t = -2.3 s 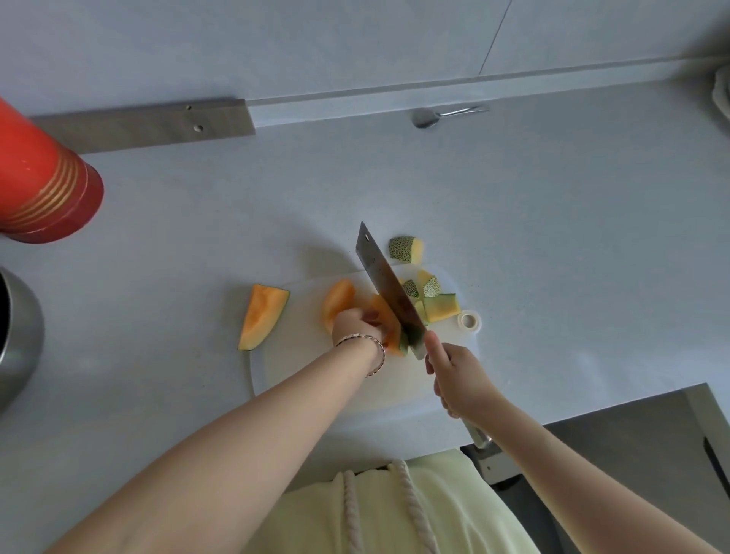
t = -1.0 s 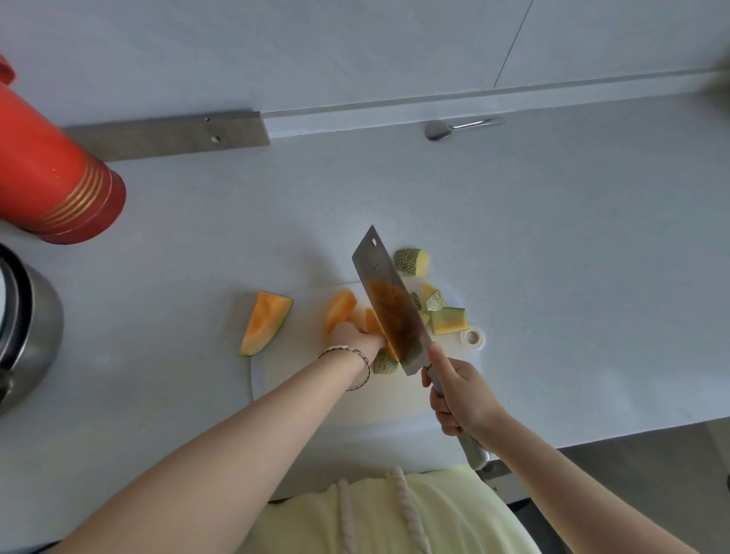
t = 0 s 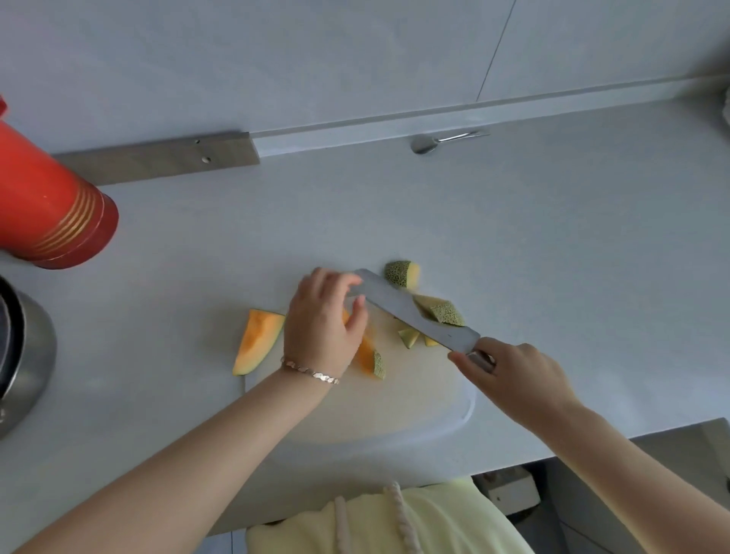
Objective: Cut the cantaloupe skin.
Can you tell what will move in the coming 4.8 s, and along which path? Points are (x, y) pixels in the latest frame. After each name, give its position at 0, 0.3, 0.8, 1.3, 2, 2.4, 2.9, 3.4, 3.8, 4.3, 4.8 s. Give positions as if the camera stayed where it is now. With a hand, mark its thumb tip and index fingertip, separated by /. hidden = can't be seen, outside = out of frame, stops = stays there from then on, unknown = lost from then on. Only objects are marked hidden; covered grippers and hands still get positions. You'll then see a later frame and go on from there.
steel cleaver: (413, 312) (434, 346) (422, 336) (452, 288) (429, 316) (422, 314) (405, 319) (400, 313) (403, 326) (400, 325) (383, 311)
small orange cantaloupe piece: (366, 353) (366, 353) (366, 353) (368, 361) (358, 351) (365, 350) (365, 350) (365, 347) (365, 349) (361, 347) (349, 342)
long netted rind slice: (438, 308) (437, 318) (418, 288) (388, 302) stops
left hand: (358, 287)/(355, 278) (428, 325)/(422, 306) (405, 237)/(410, 232) (333, 375)/(356, 360) (362, 363)/(346, 348) (358, 358)/(350, 385) (358, 355)/(350, 384) (361, 354)/(355, 383) (358, 355)/(351, 380) (355, 355)/(352, 369) (350, 350)/(351, 368)
right hand: (451, 349)/(483, 370) (445, 366)/(473, 362) (461, 369)/(499, 382) (480, 331)/(489, 375) (463, 362)/(472, 406) (446, 353)/(444, 404) (431, 352)/(425, 404) (423, 346)/(419, 396) (427, 357)/(429, 408) (424, 358)/(425, 407) (413, 341)/(410, 390)

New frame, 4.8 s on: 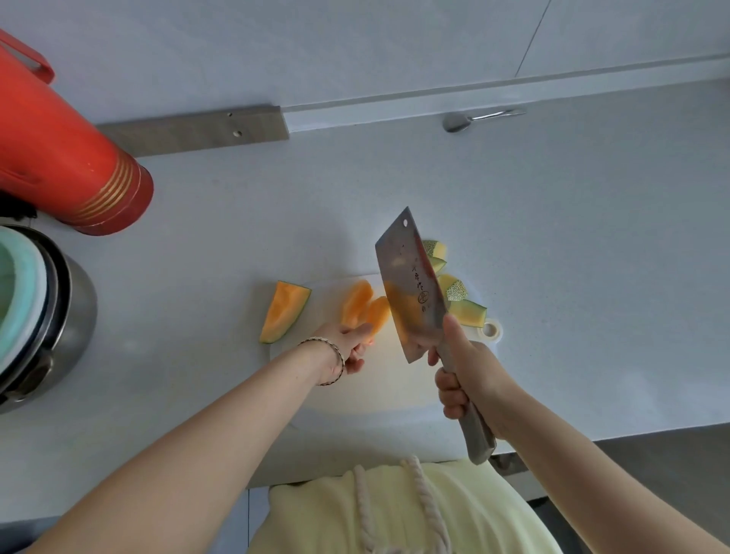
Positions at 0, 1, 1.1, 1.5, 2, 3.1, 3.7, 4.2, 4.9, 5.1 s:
steel cleaver: (411, 286) (401, 292) (400, 290) (415, 288) (401, 288) (399, 280) (401, 280) (407, 289) (390, 272) (396, 278)
small orange cantaloupe piece: (374, 316) (374, 311) (375, 311) (398, 314) (385, 311) (385, 308) (388, 308) (390, 306) (380, 294) (387, 301)
left hand: (373, 326)/(374, 343) (375, 318)/(378, 339) (375, 317)/(380, 340) (396, 327)/(381, 326) (383, 327)/(372, 340) (389, 318)/(381, 323) (392, 318)/(383, 332) (396, 316)/(387, 325) (384, 306)/(377, 310) (393, 315)/(386, 318)
right hand: (439, 317)/(434, 365) (426, 320)/(420, 367) (425, 318)/(418, 366) (437, 328)/(441, 376) (417, 330)/(425, 374) (420, 335)/(424, 378) (421, 333)/(423, 375) (425, 340)/(429, 383) (405, 324)/(407, 369) (410, 332)/(414, 379)

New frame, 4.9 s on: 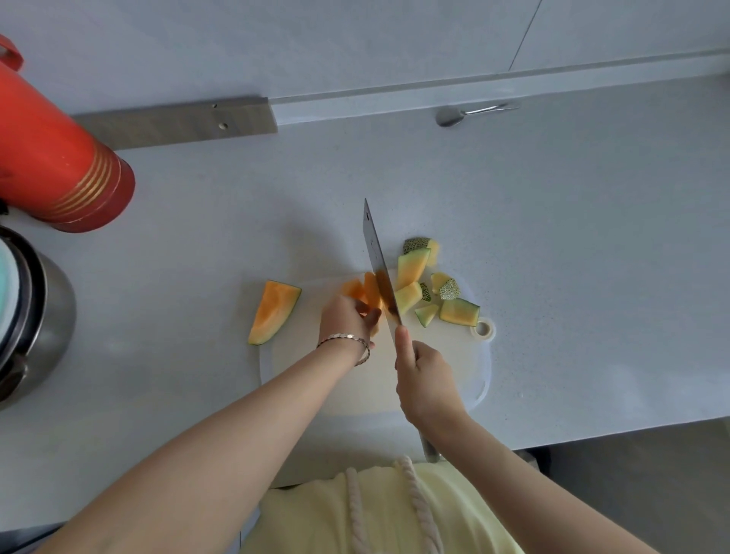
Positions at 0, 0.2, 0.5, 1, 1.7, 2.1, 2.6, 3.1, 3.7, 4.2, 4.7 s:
steel cleaver: (382, 272) (389, 278) (379, 272) (391, 277) (417, 265) (441, 251) (462, 304) (468, 311) (459, 310) (408, 275) (442, 272)
small orange cantaloupe piece: (372, 294) (380, 301) (377, 302) (382, 300) (360, 321) (345, 330) stops
small yellow-green rind piece: (408, 297) (408, 297) (408, 297) (408, 297) (408, 297) (408, 297) (458, 272) (459, 273) (460, 274) (449, 283) (449, 283)
left hand: (377, 306)/(369, 309) (386, 314)/(378, 317) (384, 319)/(383, 326) (388, 307)/(386, 328) (352, 339)/(345, 352) (328, 314)/(317, 301) (455, 283)/(441, 265) (444, 287)/(456, 280) (449, 263)/(441, 259) (268, 251)/(260, 226) (280, 316)/(261, 327)
right hand: (398, 325)/(401, 370) (403, 333)/(407, 380) (395, 324)/(407, 368) (415, 310)/(419, 357) (446, 303)/(448, 343) (474, 296)/(483, 342) (481, 328)/(517, 337) (481, 338)/(528, 348) (477, 347)/(536, 356) (452, 326)/(479, 362) (480, 324)/(492, 370)

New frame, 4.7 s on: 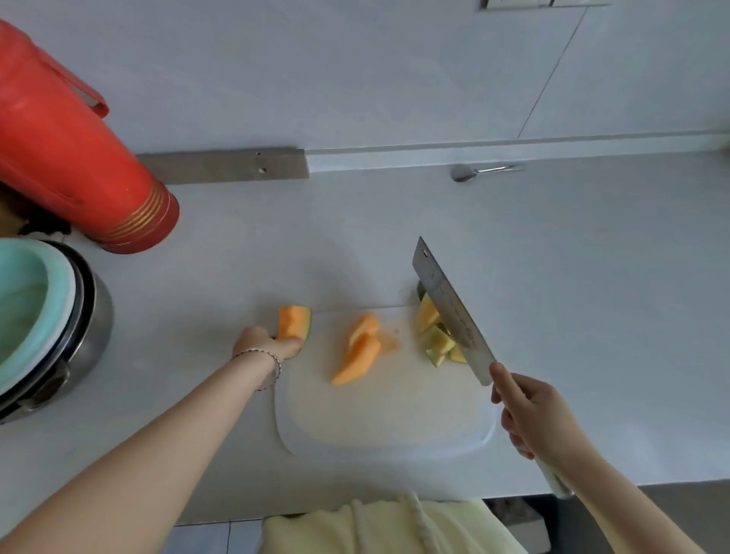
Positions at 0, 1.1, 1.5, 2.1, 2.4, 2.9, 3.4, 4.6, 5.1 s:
steel cleaver: (454, 312) (450, 329) (440, 321) (441, 332) (440, 340) (421, 327) (426, 322) (411, 327) (401, 331)
large cantaloupe wedge: (293, 326) (408, 370) (408, 367) (408, 364) (407, 366) (402, 361) (396, 358) (399, 363) (410, 374)
left hand: (300, 343)/(283, 352) (403, 396)/(395, 399) (406, 393)/(397, 400) (409, 394)/(404, 399) (405, 395)/(400, 398) (403, 390)/(398, 394) (396, 386)/(393, 391) (404, 395)/(400, 399) (393, 347)/(389, 338)
right hand: (487, 362)/(498, 407) (479, 375)/(483, 423) (467, 367)/(470, 416) (470, 369)/(474, 421) (472, 364)/(479, 419) (451, 352)/(455, 401) (454, 356)/(452, 400) (440, 358)/(447, 408) (437, 377)/(460, 424)

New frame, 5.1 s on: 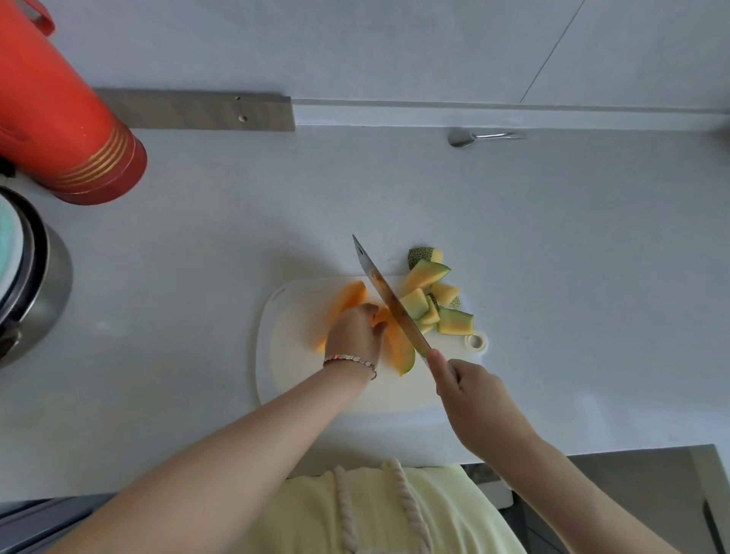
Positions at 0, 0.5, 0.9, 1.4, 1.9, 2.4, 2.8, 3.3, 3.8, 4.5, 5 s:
steel cleaver: (392, 300) (392, 309) (440, 297) (447, 297) (449, 301) (433, 305) (428, 302) (431, 308) (430, 312) (434, 293) (432, 295)
large cantaloupe wedge: (397, 344) (409, 342) (419, 333) (419, 335) (426, 339) (419, 339) (421, 338) (421, 342) (427, 347) (406, 338) (413, 343)
left hand: (382, 316)/(377, 307) (388, 322)/(385, 320) (405, 313)/(396, 302) (417, 315)/(411, 300) (419, 317)/(411, 306) (407, 313)/(398, 309) (409, 312)/(399, 309) (406, 316)/(398, 311) (412, 325)/(404, 321) (395, 327)/(392, 313) (413, 326)/(402, 308)
right hand: (428, 348)/(449, 395) (434, 359)/(465, 404) (475, 340)/(482, 391) (484, 335)/(488, 385) (488, 338)/(495, 387) (474, 344)/(489, 394) (471, 333)/(497, 377) (471, 330)/(497, 378) (472, 334)/(498, 379) (468, 330)/(472, 372) (465, 329)/(469, 372)

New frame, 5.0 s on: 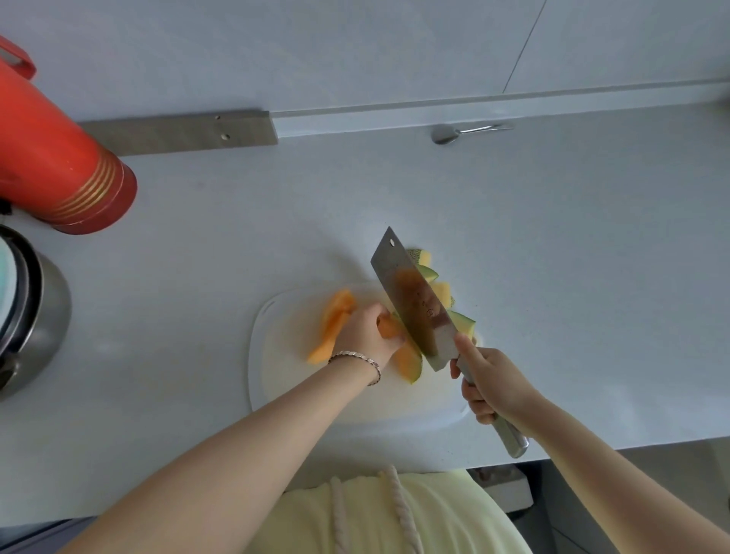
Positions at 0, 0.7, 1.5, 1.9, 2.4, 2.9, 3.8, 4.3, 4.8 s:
steel cleaver: (415, 299) (434, 276) (410, 309) (427, 309) (436, 301) (419, 309) (408, 296) (402, 307) (386, 324)
small yellow-green rind piece: (443, 294) (443, 294) (443, 294) (443, 294) (443, 294) (443, 294) (443, 294) (463, 284) (467, 283)
broad green rind slice: hidden (414, 331) (414, 331) (414, 331) (414, 331) (414, 331) (428, 321) (435, 316) (419, 330)
left hand: (401, 331)/(390, 313) (398, 332)/(384, 315) (401, 324)/(385, 315) (393, 325)/(385, 312) (399, 336)/(425, 317) (385, 327)/(380, 314) (390, 330)/(382, 327) (388, 328)/(377, 327) (384, 326)/(378, 325)
right hand: (450, 332)/(458, 376) (474, 319)/(476, 366) (458, 353)/(475, 402) (468, 353)/(481, 399) (478, 349)/(488, 395) (458, 349)/(469, 392) (445, 332)/(453, 374) (448, 355)/(478, 392) (434, 376)/(475, 409)

